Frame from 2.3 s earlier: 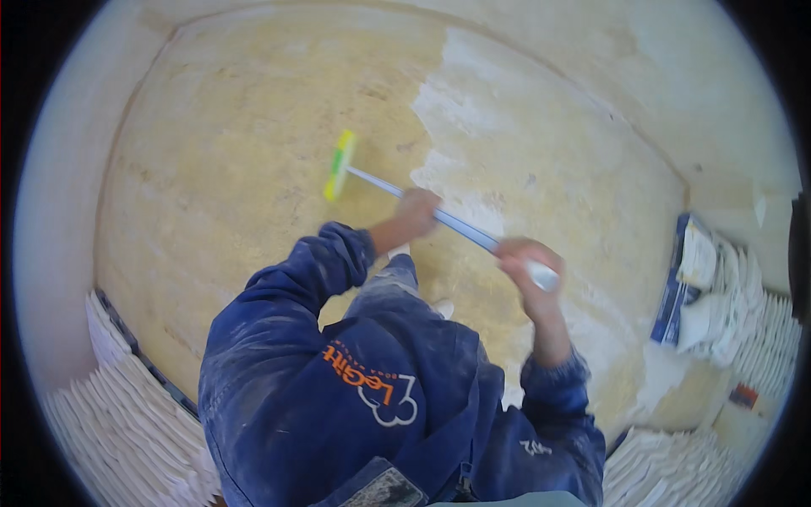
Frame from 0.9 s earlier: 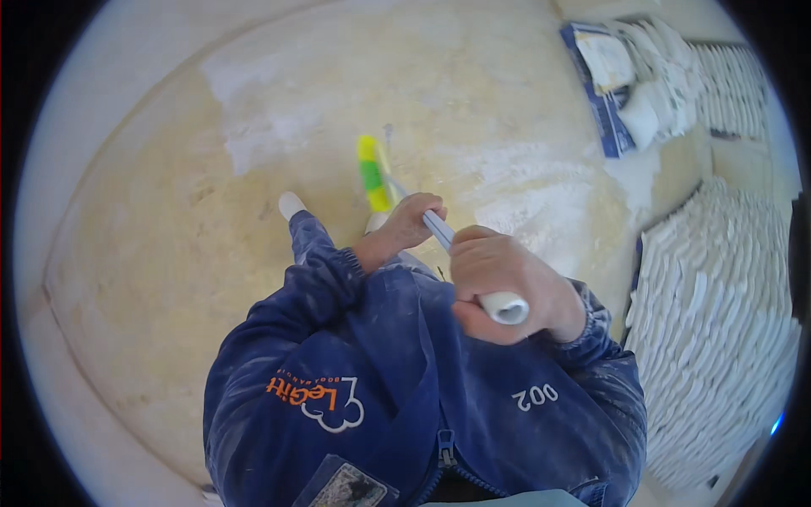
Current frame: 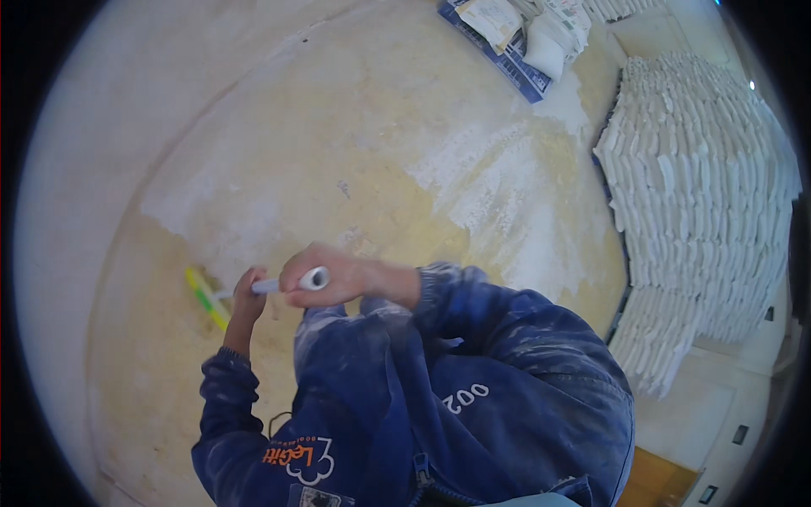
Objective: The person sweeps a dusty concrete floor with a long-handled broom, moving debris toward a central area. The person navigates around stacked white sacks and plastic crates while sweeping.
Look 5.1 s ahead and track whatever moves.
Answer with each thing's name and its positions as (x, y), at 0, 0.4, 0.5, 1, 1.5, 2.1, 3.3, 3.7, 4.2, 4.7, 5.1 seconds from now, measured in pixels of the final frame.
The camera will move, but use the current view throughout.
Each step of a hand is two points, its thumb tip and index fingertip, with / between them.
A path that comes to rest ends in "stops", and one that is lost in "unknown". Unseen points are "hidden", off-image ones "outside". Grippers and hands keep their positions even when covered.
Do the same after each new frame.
long-handled broom with yellow-green bristles: (260, 286) (343, 238) (340, 239) (298, 212) (312, 173) (205, 140) (109, 150) (161, 75) (242, 0) (140, 79) (197, 49)
left hand: (267, 281)/(268, 271) (363, 227)/(367, 223) (361, 226)/(365, 224) (318, 209)/(309, 195) (324, 187)/(323, 180) (261, 163)/(258, 157) (146, 160)/(139, 151) (186, 99)/(185, 90) (277, 16)/(277, 13) (175, 104)/(171, 92) (246, 62)/(244, 58)
right hand: (297, 299)/(308, 295) (368, 298)/(389, 300) (357, 304)/(376, 304) (352, 331)/(373, 306) (376, 191)/(387, 179) (133, 150)/(182, 117) (91, 111)/(97, 103) (165, 33)/(172, 22) outside (153, 18)/(158, 12) (147, 51)/(148, 40)

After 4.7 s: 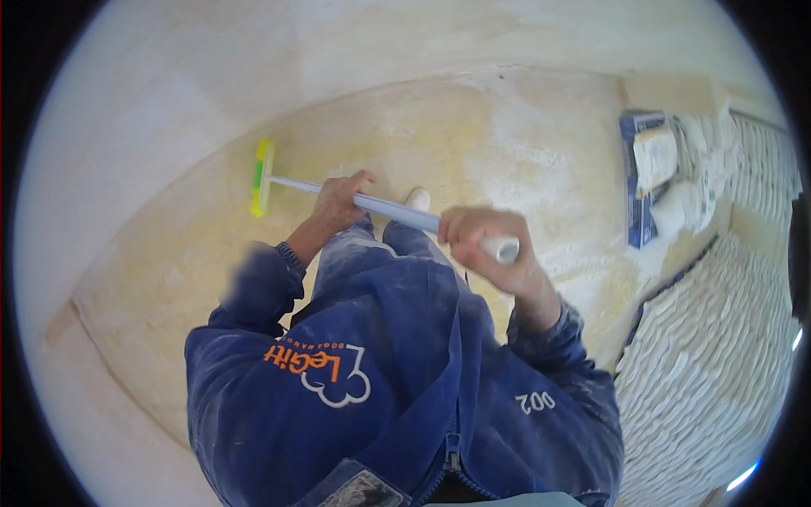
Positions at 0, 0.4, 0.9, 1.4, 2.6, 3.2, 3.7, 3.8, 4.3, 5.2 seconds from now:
long-handled broom with yellow-green bristles: (364, 202) (451, 213) (403, 213) (575, 242) (679, 185) (682, 178) (679, 176) (687, 182) (683, 173) (673, 151)
left hand: (379, 203)/(380, 186) (475, 213)/(475, 209) (397, 211)/(391, 207) (552, 238)/(555, 238) (653, 200)/(652, 196) (647, 179)/(649, 175) (647, 185)/(648, 182) (654, 191)/(655, 187) (652, 184)/(653, 182) (639, 159)/(640, 156)
right hand: (458, 258)/(469, 257) (437, 316)/(446, 313) (495, 305)/(504, 299) (574, 310)/(578, 308) (712, 204)/(718, 209) (725, 217)/(723, 222) (724, 205)/(724, 213) (737, 218)/(736, 224) (726, 199)/(728, 207) (716, 194)/(716, 200)

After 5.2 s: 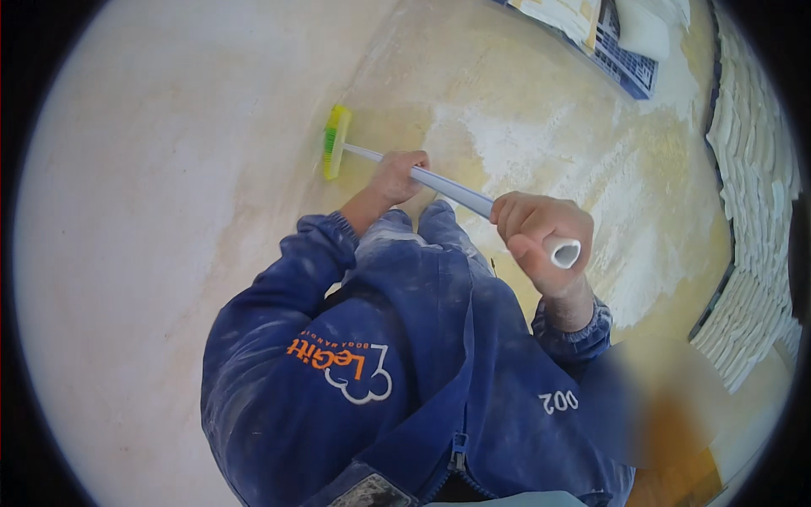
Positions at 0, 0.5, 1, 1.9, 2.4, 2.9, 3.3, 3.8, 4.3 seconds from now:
long-handled broom with yellow-green bristles: (421, 175) (566, 204) (591, 187) (590, 79) (567, 9) (683, 37) outside (666, 11) (645, 0)
left hand: (440, 179)/(435, 177) (545, 203)/(542, 200) (571, 193)/(571, 191) (583, 118)/(578, 112) (541, 40)/(541, 35) (660, 68)/(663, 68) outside (664, 49)/(659, 47) (610, 23)/(608, 21)
right hand: (522, 261)/(544, 266) (624, 348)/(639, 348) (627, 273)/(642, 275) (602, 85)/(617, 88) (661, 41)/(671, 53) unknown

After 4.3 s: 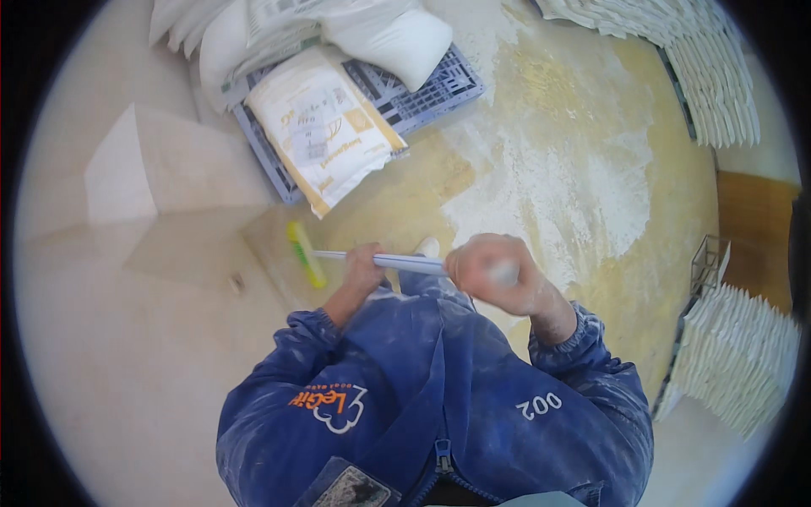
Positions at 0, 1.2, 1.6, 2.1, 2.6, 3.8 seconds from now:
long-handled broom with yellow-green bristles: (384, 260) (489, 296) (454, 481) (471, 414) (514, 444) (547, 453)
left hand: (392, 257)/(389, 257) (471, 277)/(483, 277) (426, 438)/(432, 441) (442, 383)/(445, 380) (474, 418)/(477, 417) (513, 443)/(515, 441)
right hand: (472, 285)/(485, 289) (464, 383)/(460, 387) outside (465, 472)/(467, 478) outside (568, 483)/(571, 486)

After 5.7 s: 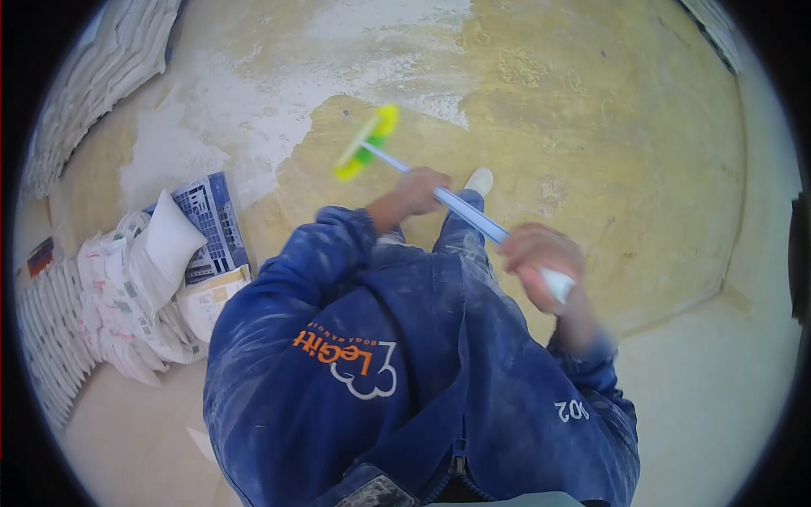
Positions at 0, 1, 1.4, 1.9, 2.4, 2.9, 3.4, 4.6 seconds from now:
long-handled broom with yellow-green bristles: (445, 196) (471, 66) outside outside outside outside hidden hidden
left hand: (450, 199)/(445, 197) (464, 81)/(461, 78) (569, 25)/(567, 24) outside outside outside outside outside
right hand: (513, 268)/(515, 269) (574, 75)/(577, 81) unknown

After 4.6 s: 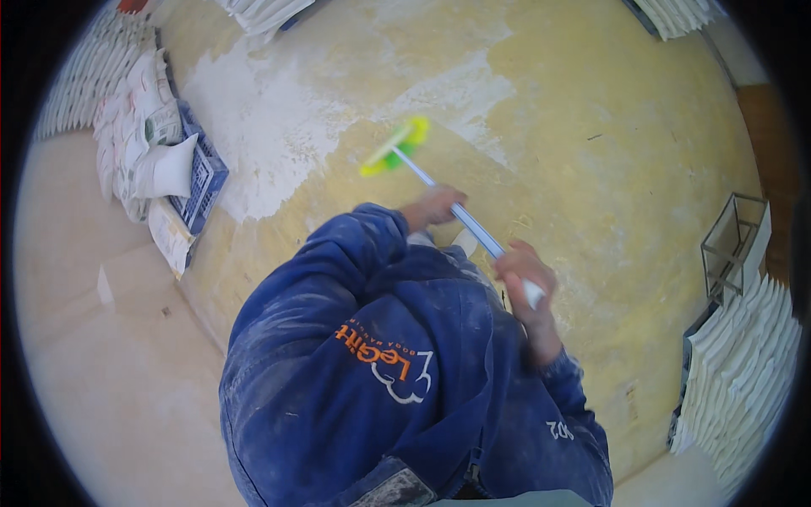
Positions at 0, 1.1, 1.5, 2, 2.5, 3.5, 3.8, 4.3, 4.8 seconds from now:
long-handled broom with yellow-green bristles: (459, 212) (423, 61) outside outside outside outside outside hidden outside
left hand: (460, 214)/(460, 210) (437, 86)/(435, 84) (603, 44)/(600, 40) (491, 27)/(488, 24) outside outside outside outside outside
right hand: (508, 273)/(507, 278) (470, 49)/(468, 47) unknown

